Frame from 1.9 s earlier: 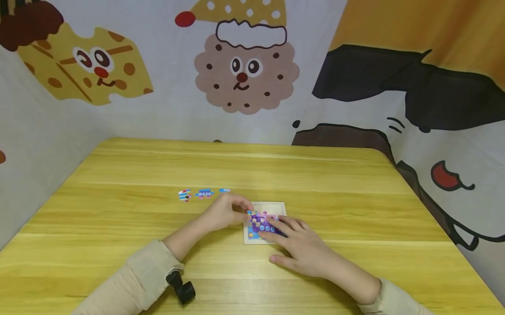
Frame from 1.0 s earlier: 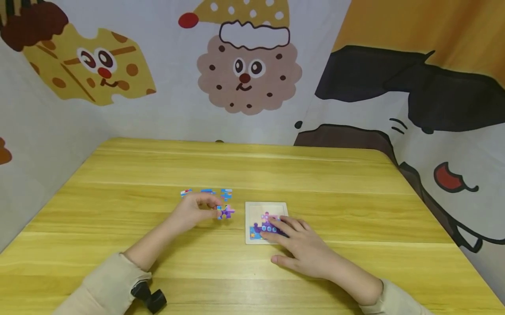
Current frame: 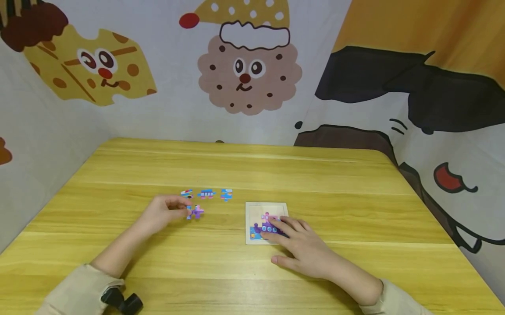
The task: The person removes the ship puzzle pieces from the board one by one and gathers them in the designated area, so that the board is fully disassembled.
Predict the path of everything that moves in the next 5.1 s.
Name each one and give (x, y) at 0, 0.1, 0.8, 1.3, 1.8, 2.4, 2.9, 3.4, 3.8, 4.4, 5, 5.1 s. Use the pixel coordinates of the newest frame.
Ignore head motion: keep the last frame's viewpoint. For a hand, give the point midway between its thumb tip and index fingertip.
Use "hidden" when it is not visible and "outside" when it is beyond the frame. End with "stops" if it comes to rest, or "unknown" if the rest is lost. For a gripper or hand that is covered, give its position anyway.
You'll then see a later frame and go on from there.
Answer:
left hand: (191, 210) (188, 209) (183, 209) (183, 211) (182, 210) (189, 201) (222, 209) (248, 213) (261, 215) (269, 218) stops

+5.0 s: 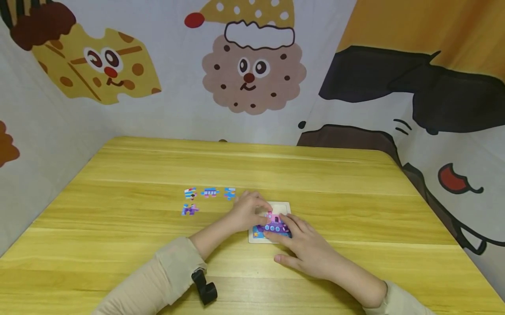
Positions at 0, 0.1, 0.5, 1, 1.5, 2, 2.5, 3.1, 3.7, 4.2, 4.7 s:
pink ship cabin puzzle piece: (271, 219) (272, 219) (272, 218) (271, 216) (264, 211) (242, 209) (228, 209) (212, 207) stops
left hand: (273, 218) (273, 218) (273, 217) (271, 211) (264, 206) (243, 202) (228, 201) (214, 200) (210, 203) (211, 204) (212, 206)

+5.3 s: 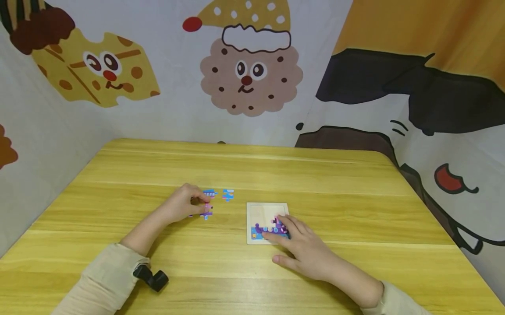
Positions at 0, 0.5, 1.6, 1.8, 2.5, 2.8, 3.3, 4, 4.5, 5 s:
left hand: (211, 207) (211, 207) (224, 207) (231, 209) (259, 213) (270, 215) (280, 219) stops
right hand: (270, 247) (270, 248) (274, 258) stops

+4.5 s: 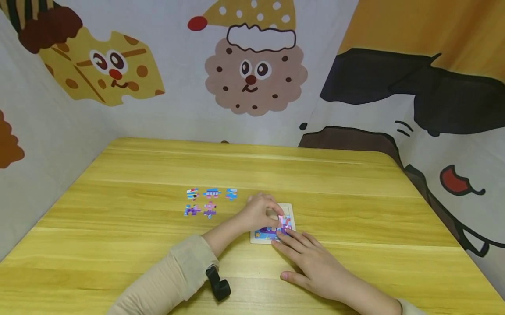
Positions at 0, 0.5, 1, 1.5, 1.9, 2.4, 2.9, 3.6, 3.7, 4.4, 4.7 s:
pink, red and blue ship stern puzzle piece: (285, 221) (285, 221) (284, 217) (278, 211) (265, 211) (246, 209) (236, 209) (231, 210) stops
left hand: (284, 223) (285, 221) (284, 215) (276, 209) (264, 208) (246, 209) (235, 208) (230, 208) stops

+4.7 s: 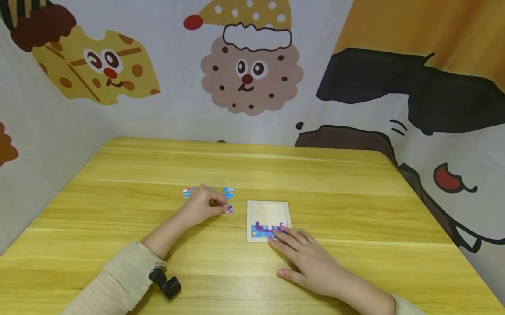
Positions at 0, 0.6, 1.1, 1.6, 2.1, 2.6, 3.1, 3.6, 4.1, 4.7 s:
left hand: (228, 209) (230, 205) (243, 214) (253, 224) (259, 231) (259, 231) (259, 231) (259, 231) (258, 229) (256, 224)

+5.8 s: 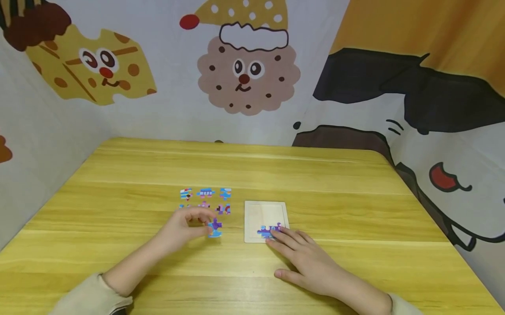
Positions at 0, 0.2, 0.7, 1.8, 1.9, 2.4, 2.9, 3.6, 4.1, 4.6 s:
blue sea and purple hull corner puzzle piece: (215, 227) (207, 228) (192, 227) (177, 225) (178, 225) (179, 226) (180, 226) (181, 231) (181, 231) hidden
left hand: (216, 226) (209, 225) (193, 225) (178, 221) (178, 221) (181, 225) (181, 228) (183, 224) (193, 224) (205, 224)

